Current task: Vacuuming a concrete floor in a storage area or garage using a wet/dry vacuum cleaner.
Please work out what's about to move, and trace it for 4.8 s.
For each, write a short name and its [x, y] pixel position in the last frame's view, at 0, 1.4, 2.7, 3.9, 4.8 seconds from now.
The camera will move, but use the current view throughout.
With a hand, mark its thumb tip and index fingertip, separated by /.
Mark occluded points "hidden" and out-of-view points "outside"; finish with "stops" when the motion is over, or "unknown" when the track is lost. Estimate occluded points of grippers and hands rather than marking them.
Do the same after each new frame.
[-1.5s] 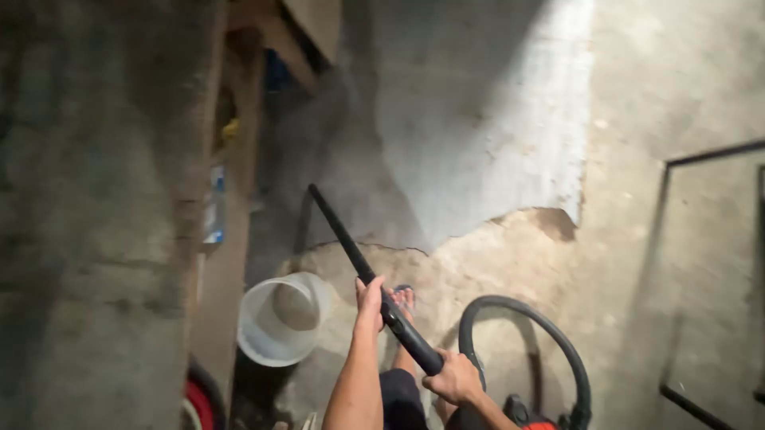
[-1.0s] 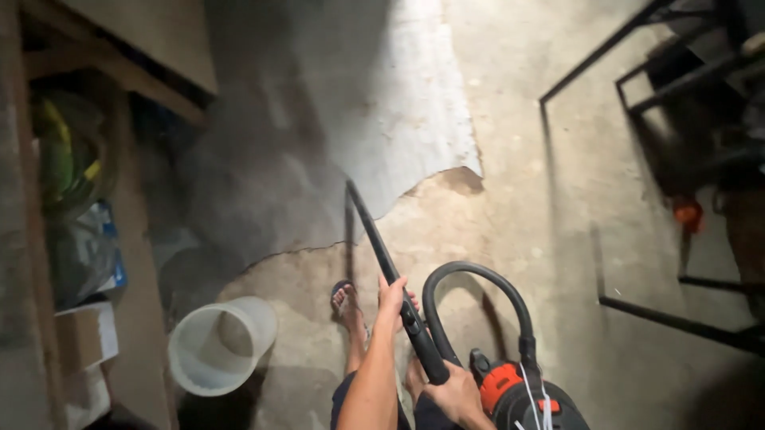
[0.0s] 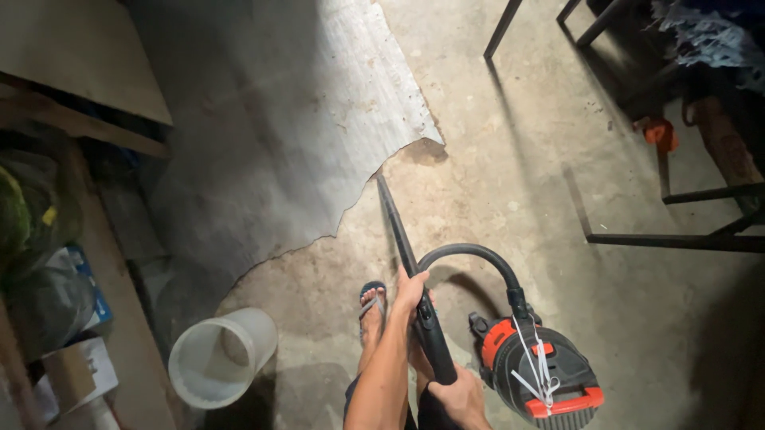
black vacuum wand with hose: [416, 279] [417, 226] [433, 206] [453, 319] [474, 322]
left hand: [426, 272]/[415, 265] [425, 229]/[418, 218] [443, 227]/[429, 203] [448, 364]/[445, 328] [459, 369]/[450, 326]
right hand: [432, 385]/[439, 368] [408, 323]/[419, 317] [405, 289]/[423, 289] [425, 393]/[427, 392] [552, 394]/[568, 408]

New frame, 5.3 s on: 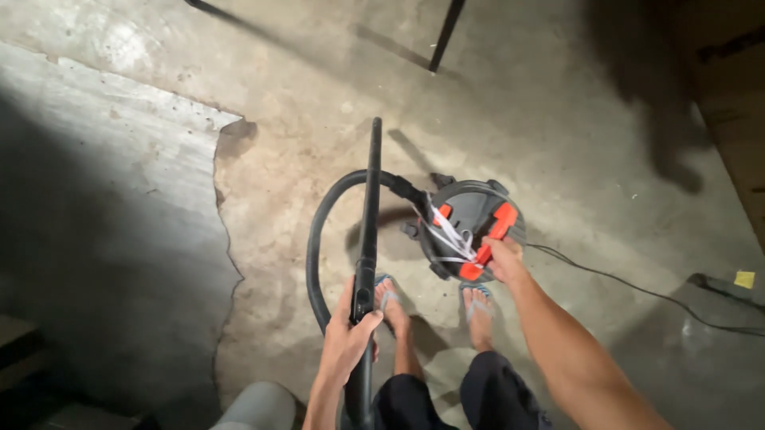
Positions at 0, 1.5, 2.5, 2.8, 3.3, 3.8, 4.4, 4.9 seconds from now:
black vacuum wand with hose: [368, 257] [562, 316] [538, 302] [496, 300] [490, 307] [461, 302] [406, 308] [462, 288]
red and black vacuum canister: [469, 229] [675, 296] [691, 296] stops
left hand: [376, 316]/[353, 274] [595, 351]/[550, 323] [555, 300]/[536, 293] [512, 298]/[498, 294] [509, 311]/[480, 299] [479, 303]/[464, 294] [418, 309]/[410, 300] [480, 294]/[467, 285]
right hand: [488, 236]/[490, 235] [714, 312]/[712, 309] [619, 404]/[618, 382] [583, 398]/[578, 379] [584, 408]/[578, 377] [550, 397]/[545, 376] [499, 391]/[498, 369] [537, 388]/[537, 367]

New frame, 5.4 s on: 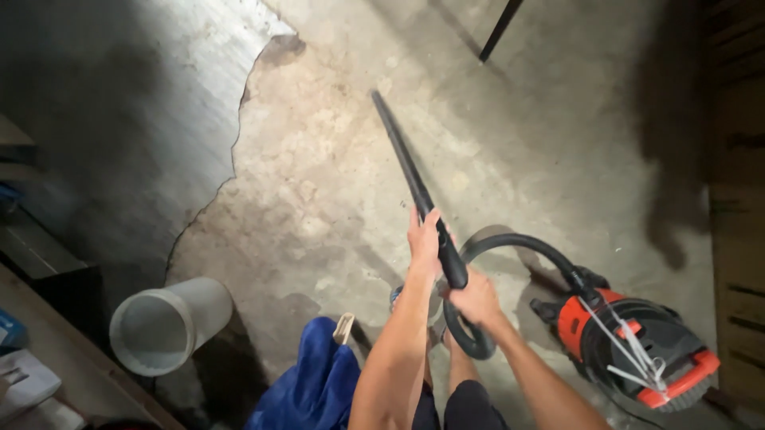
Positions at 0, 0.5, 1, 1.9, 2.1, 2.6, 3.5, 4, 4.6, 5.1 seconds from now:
black vacuum wand with hose: [418, 191] [431, 179] [414, 160] [399, 103] [421, 84] [418, 66] [419, 45] outside [335, 3] [310, 14]
left hand: [437, 211]/[431, 206] [443, 184]/[438, 180] [422, 163]/[422, 161] [407, 108]/[406, 105] [435, 93]/[424, 85] [422, 73]/[420, 72] [419, 55]/[422, 55] [378, 7]/[374, 10] [335, 19]/[330, 22] [315, 29]/[310, 35]
right hand: [444, 291]/[453, 275] [465, 281]/[471, 279] [446, 263]/[457, 254] [411, 212]/[424, 209] [421, 197]/[435, 200] [419, 177]/[432, 176] [410, 160]/[422, 157] [373, 108]/[389, 105] [342, 116]/[357, 107] [339, 119]/[351, 111]

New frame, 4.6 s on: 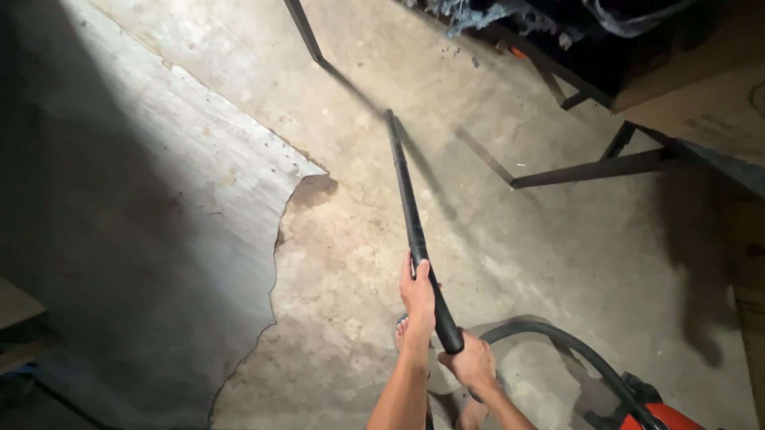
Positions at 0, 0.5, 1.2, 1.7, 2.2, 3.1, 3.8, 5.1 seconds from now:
black vacuum wand with hose: [415, 233] [395, 252] [389, 292] [391, 304] [395, 364] [426, 413] outside [447, 365]
left hand: [424, 262]/[412, 251] [409, 280]/[395, 271] [398, 300]/[400, 294] [416, 321]/[391, 312] [417, 372]/[390, 363] [452, 424]/[424, 410] outside [464, 369]/[434, 353]
right hand: [442, 359]/[452, 340] [446, 374]/[449, 350] [467, 377]/[468, 354] [457, 390]/[462, 373] outside/[473, 426] outside outside outside

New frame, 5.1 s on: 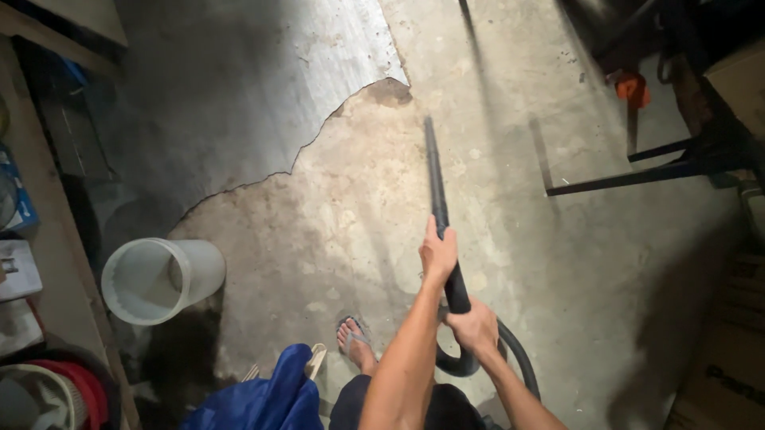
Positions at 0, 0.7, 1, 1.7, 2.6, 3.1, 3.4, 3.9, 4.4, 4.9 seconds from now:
black vacuum wand with hose: [441, 217] [402, 198] [356, 235] [275, 274] [239, 286] [208, 289] [241, 301] [285, 323] [293, 323] [238, 310]
left hand: [452, 228]/[431, 214] [404, 204]/[392, 205] [367, 234]/[363, 231] [287, 273]/[283, 267] [248, 287]/[244, 279] [221, 284]/[216, 283] [257, 298]/[251, 299] [308, 313]/[291, 319] [307, 313]/[294, 314] [252, 300]/[251, 303]
right hand: [447, 314]/[454, 309] [424, 290]/[430, 285] [406, 327]/[404, 318] [337, 362]/[342, 341] [298, 376]/[301, 352] [268, 361]/[275, 333] [309, 368]/[311, 341] [361, 387]/[355, 359] [371, 386]/[373, 365] [303, 369]/[313, 352]

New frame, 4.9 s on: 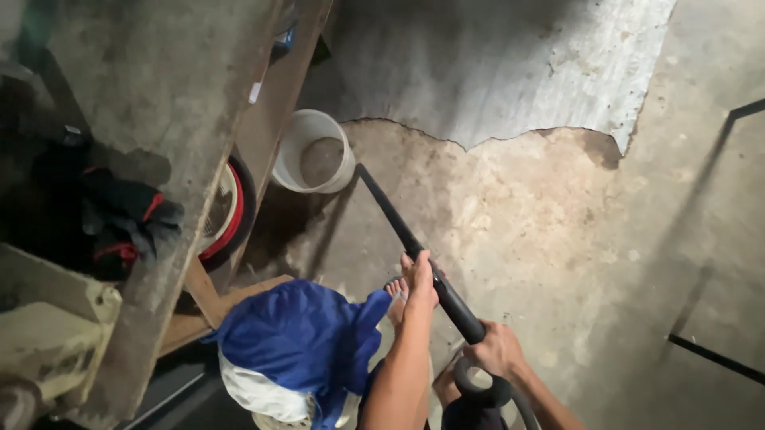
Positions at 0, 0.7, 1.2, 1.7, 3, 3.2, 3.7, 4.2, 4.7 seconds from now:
black vacuum wand with hose: [417, 253] [334, 227] [370, 245] [377, 205] [460, 343] [456, 340] [415, 367] [448, 346] [422, 344]
left hand: [427, 251]/[410, 249] [345, 226]/[334, 229] [383, 247]/[363, 247] [390, 210]/[371, 206] [476, 350]/[451, 334] [472, 346]/[442, 326] [432, 369]/[403, 356] [460, 359]/[436, 331] [434, 361]/[415, 335]
right hand: [465, 350]/[472, 340] [400, 300]/[402, 286] [430, 334]/[433, 317] [415, 301]/[425, 292] outside outside outside outside outside

